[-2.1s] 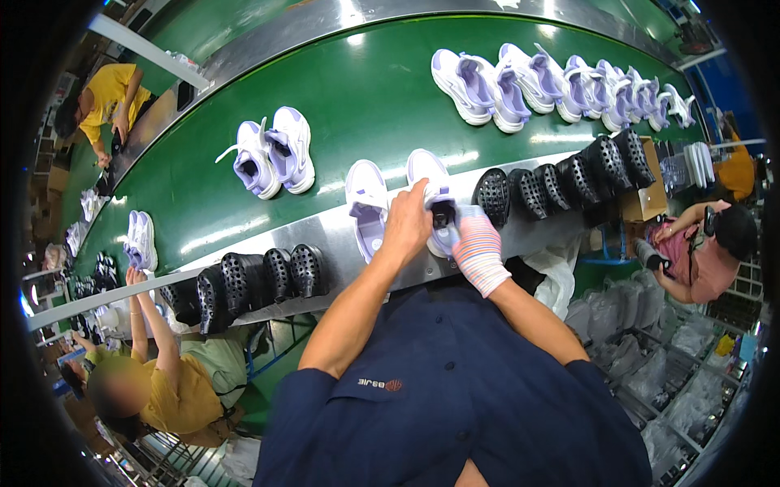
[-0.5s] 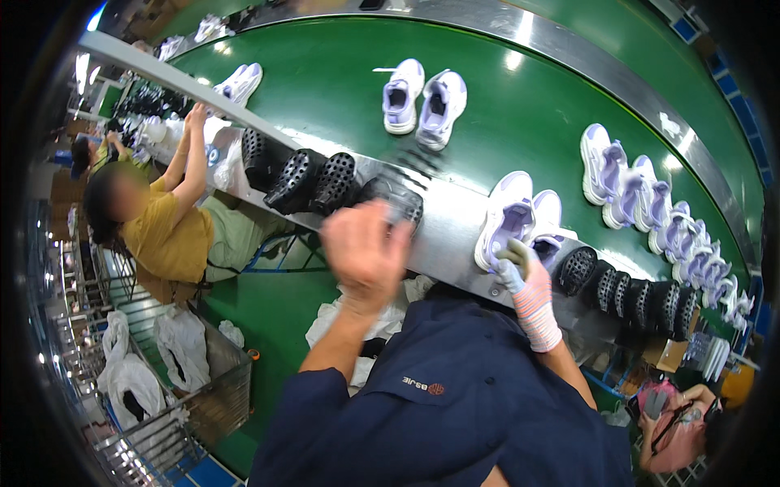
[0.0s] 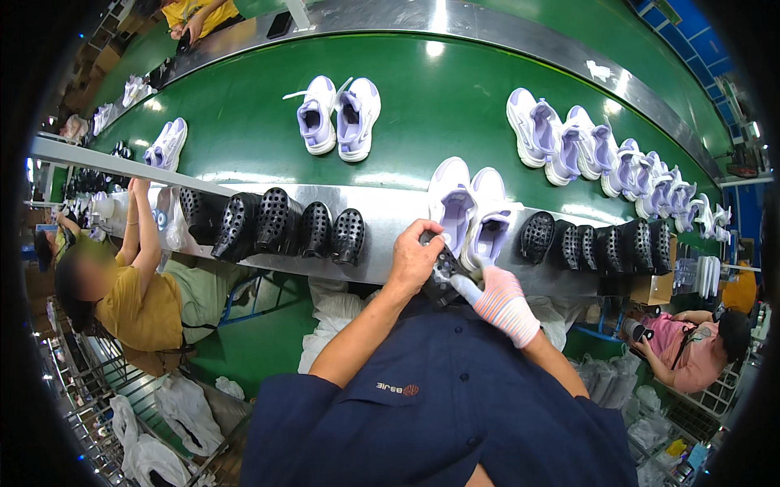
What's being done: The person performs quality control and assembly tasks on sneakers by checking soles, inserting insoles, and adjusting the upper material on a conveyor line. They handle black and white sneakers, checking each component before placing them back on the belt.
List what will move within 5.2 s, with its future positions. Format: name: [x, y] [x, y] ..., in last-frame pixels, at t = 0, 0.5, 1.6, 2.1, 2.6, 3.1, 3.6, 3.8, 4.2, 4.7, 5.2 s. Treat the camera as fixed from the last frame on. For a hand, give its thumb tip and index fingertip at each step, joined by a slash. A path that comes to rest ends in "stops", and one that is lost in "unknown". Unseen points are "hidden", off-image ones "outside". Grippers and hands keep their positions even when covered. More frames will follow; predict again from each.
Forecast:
white and lavender sneaker: [451, 205] [456, 202] [437, 215] [444, 215] [444, 219] [445, 221] [445, 229] [445, 235] [425, 262] [418, 276] [415, 282]
black perforated shoe insert: [441, 270] [467, 251] [438, 225] [446, 228] hidden hidden hidden hidden hidden hidden hidden
left hand: [445, 239]/[443, 232] [452, 202]/[444, 186] [432, 231]/[419, 211] [431, 243]/[428, 230] [419, 240]/[417, 221] [438, 248]/[436, 242] [424, 268]/[406, 244] [415, 272]/[405, 245] [390, 281]/[394, 245] [380, 285]/[400, 251] [381, 291]/[403, 259]
right hand: [454, 282]/[470, 264] [475, 260]/[491, 261] [451, 240]/[458, 237] [452, 234]/[465, 210] [437, 225]/[438, 212] [472, 206]/[472, 213] [468, 241]/[462, 230] [467, 247]/[471, 242] [450, 272]/[445, 269] [431, 283]/[431, 279] [415, 291]/[426, 277]

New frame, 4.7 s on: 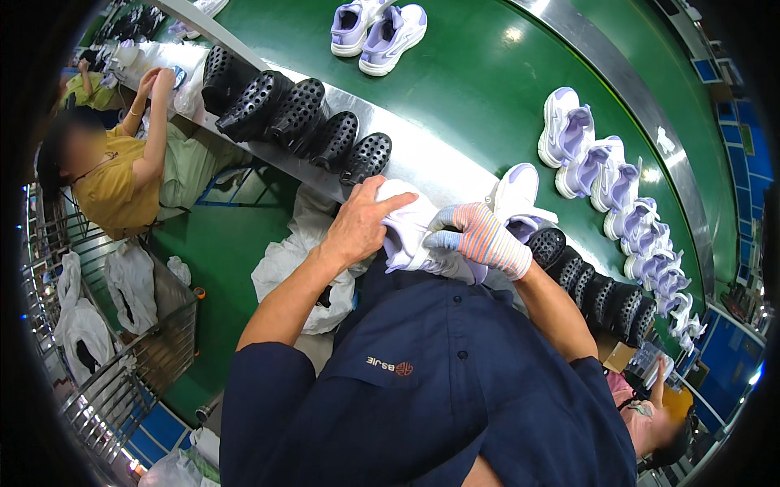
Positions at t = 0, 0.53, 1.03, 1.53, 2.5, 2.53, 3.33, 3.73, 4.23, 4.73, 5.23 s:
white and lavender sneaker: [417, 229] [410, 234] [415, 192] [410, 170] [410, 170] [410, 170] [410, 170] [410, 170] [410, 170] [410, 170] [431, 177]
white and lavender sneaker: [514, 209] [514, 209] [507, 214] [503, 219] [498, 216] [496, 216] [508, 221] [506, 220] [503, 218] [512, 227] [510, 226]
left hand: [375, 222]/[412, 196] [374, 229]/[411, 205] [378, 222]/[376, 199] [479, 227]/[482, 214] [492, 238]/[478, 238] [490, 240]/[476, 239] [489, 232]/[471, 242] [487, 231]/[473, 243] [490, 229]/[475, 243] [502, 247]/[507, 241] [422, 239]/[438, 227]
right hand: [430, 243]/[431, 239] [410, 244]/[426, 234] [510, 248]/[512, 249] [480, 243]/[490, 248] [468, 248]/[469, 249] [468, 248]/[468, 249] [517, 212]/[509, 222] [512, 234]/[511, 238] [492, 239]/[488, 242] [505, 255]/[516, 255] [500, 257]/[508, 254]

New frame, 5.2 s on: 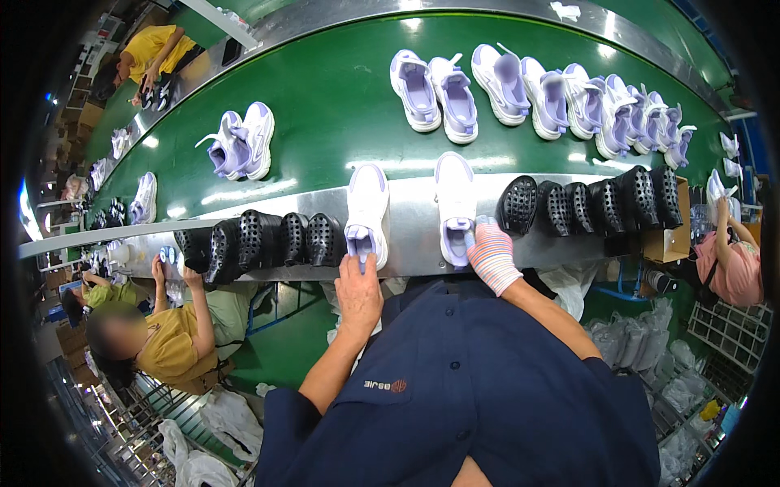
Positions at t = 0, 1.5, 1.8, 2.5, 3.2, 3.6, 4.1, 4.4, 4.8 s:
white and lavender sneaker: [367, 217] [275, 141] stops
white and lavender sneaker: [456, 208] [305, 130] stops
white and lavender sneaker: [416, 91] [410, 84] [409, 115] [403, 202] stops
white and lavender sneaker: [455, 100] [451, 97] [453, 123] [451, 191] [451, 191] [451, 191] [450, 195] [458, 193] [462, 196]
black perforated shoe insert: [517, 205] [517, 205] [517, 205] [496, 207] [488, 217] [482, 226] [463, 210] [469, 206] [461, 206]
left hand: [375, 275]/[378, 258] [458, 143]/[444, 117] [448, 158]/[431, 151] [521, 225]/[507, 223] [482, 215]/[485, 227] [473, 234]/[481, 240] [451, 191]/[456, 188] [458, 191]/[464, 191] [455, 210]/[448, 166]
right hand: [468, 239]/[475, 231] [541, 275]/[539, 271] [553, 278]/[556, 278] [506, 242]/[518, 238] [521, 242]/[547, 230] [483, 250]/[502, 246] [469, 228]/[479, 229] [467, 219]/[470, 214] [473, 218]/[487, 201]

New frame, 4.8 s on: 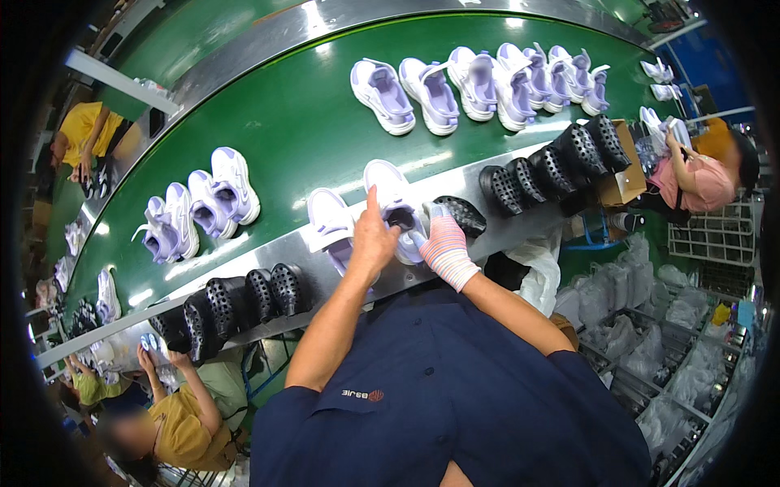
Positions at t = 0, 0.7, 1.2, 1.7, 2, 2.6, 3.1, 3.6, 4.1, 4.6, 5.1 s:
white and lavender sneaker: [334, 231] [335, 237] [337, 225] [337, 225] [337, 225] [360, 213] [362, 225] [367, 226] stops
white and lavender sneaker: [396, 211] [400, 213] [410, 206] stops
black perforated shoe insert: [461, 215] [461, 215] [461, 215] [461, 215] [461, 215] [461, 215] [461, 215] [461, 215] [461, 215] [465, 212] [477, 244]
black perforated shoe insert: hidden [221, 307] [221, 307] [339, 243] [382, 277] [386, 237] [379, 235] hidden hidden hidden hidden
left hand: [394, 227]/[373, 185] [365, 269]/[332, 250] [250, 307]/[235, 313] [336, 289]/[309, 280] [367, 246]/[362, 235] [360, 219]/[356, 209] [364, 228]/[363, 217] [380, 246]/[352, 213] [375, 244]/[350, 218] [398, 276]/[402, 254] [427, 229]/[433, 227]
right hand: [413, 229]/[423, 207] [421, 223]/[423, 216] [425, 236]/[431, 225] [359, 272]/[358, 252] [389, 284]/[394, 285] [400, 252]/[416, 246] [386, 251]/[385, 239] [402, 250]/[404, 242] [395, 236]/[401, 226] [477, 237]/[484, 207] [508, 245]/[481, 247]

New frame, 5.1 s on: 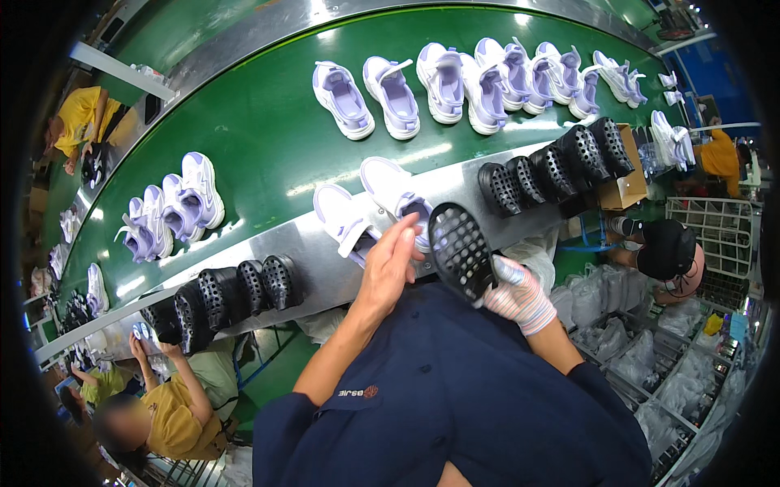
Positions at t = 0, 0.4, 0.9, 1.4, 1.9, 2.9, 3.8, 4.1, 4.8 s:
white and lavender sneaker: [349, 226] [349, 226] [357, 224] [363, 228] [243, 179] [221, 189] stops
white and lavender sneaker: [397, 198] [397, 198] [397, 198] [407, 202] [284, 169] [253, 171] stops
white and lavender sneaker: [344, 101] [344, 101] [344, 101] [344, 101] [344, 101] [367, 182] [375, 215] [375, 215] [407, 201]
white and lavender sneaker: [391, 97] [391, 97] [391, 97] [391, 97] [391, 97] [411, 172] [451, 197] [450, 200] [444, 198]
black perforated shoe insert: [462, 252] [450, 260] [473, 228] [463, 198] [466, 192] [461, 199] [458, 205] [455, 212] [451, 202]
left hand: [408, 234]/[416, 231] [414, 222]/[436, 230] [409, 260]/[398, 235] [428, 270]/[423, 230] [289, 209]/[284, 195] [423, 220]/[403, 210] [443, 199]/[447, 186] [451, 224]/[425, 188] [407, 234]/[392, 209]
right hand: [495, 256]/[467, 255] [486, 270]/[455, 268] [486, 248]/[479, 236] [453, 239]/[462, 214] [454, 219]/[454, 209] [465, 228]/[479, 201] [447, 225]/[453, 217] [460, 226]/[470, 217] [454, 211]/[467, 206]

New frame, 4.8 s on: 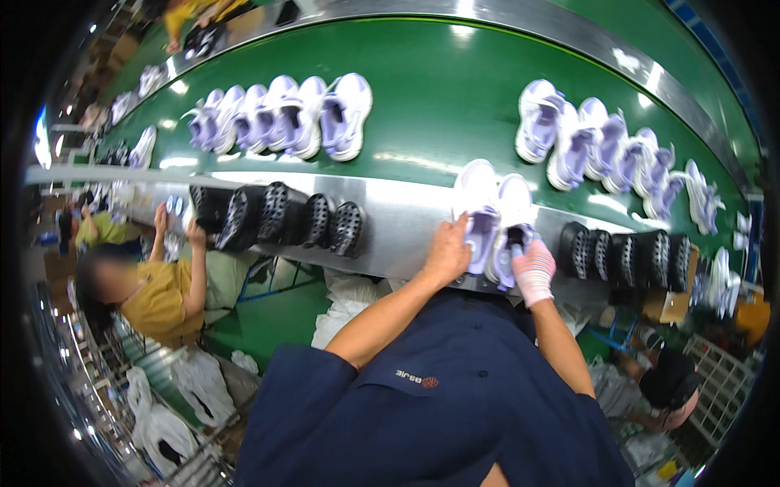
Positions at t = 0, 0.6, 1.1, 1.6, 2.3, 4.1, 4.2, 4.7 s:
white and lavender sneaker: [477, 215] [478, 219] [485, 211] [485, 211] [475, 214] [490, 222] stops
white and lavender sneaker: [511, 230] [530, 227] [530, 227] [530, 227] [530, 227] [530, 227] [530, 227] [538, 235]
black perforated shoe insert: [275, 212] [274, 214] [445, 280] [490, 280] [485, 233] hidden hidden hidden
left hand: [461, 245]/[459, 217] [278, 240]/[262, 234] [451, 246]/[443, 224] [493, 244]/[493, 239] [485, 222]/[487, 214] [483, 243]/[490, 238] [485, 244]/[493, 238] [487, 279]/[494, 264]
right hand: [513, 247]/[526, 248] [482, 258]/[483, 249] [470, 268]/[456, 268] [487, 301]/[513, 300] [488, 247]/[492, 240] [506, 203]/[507, 199] [504, 206]/[508, 198] [540, 262]/[554, 253]

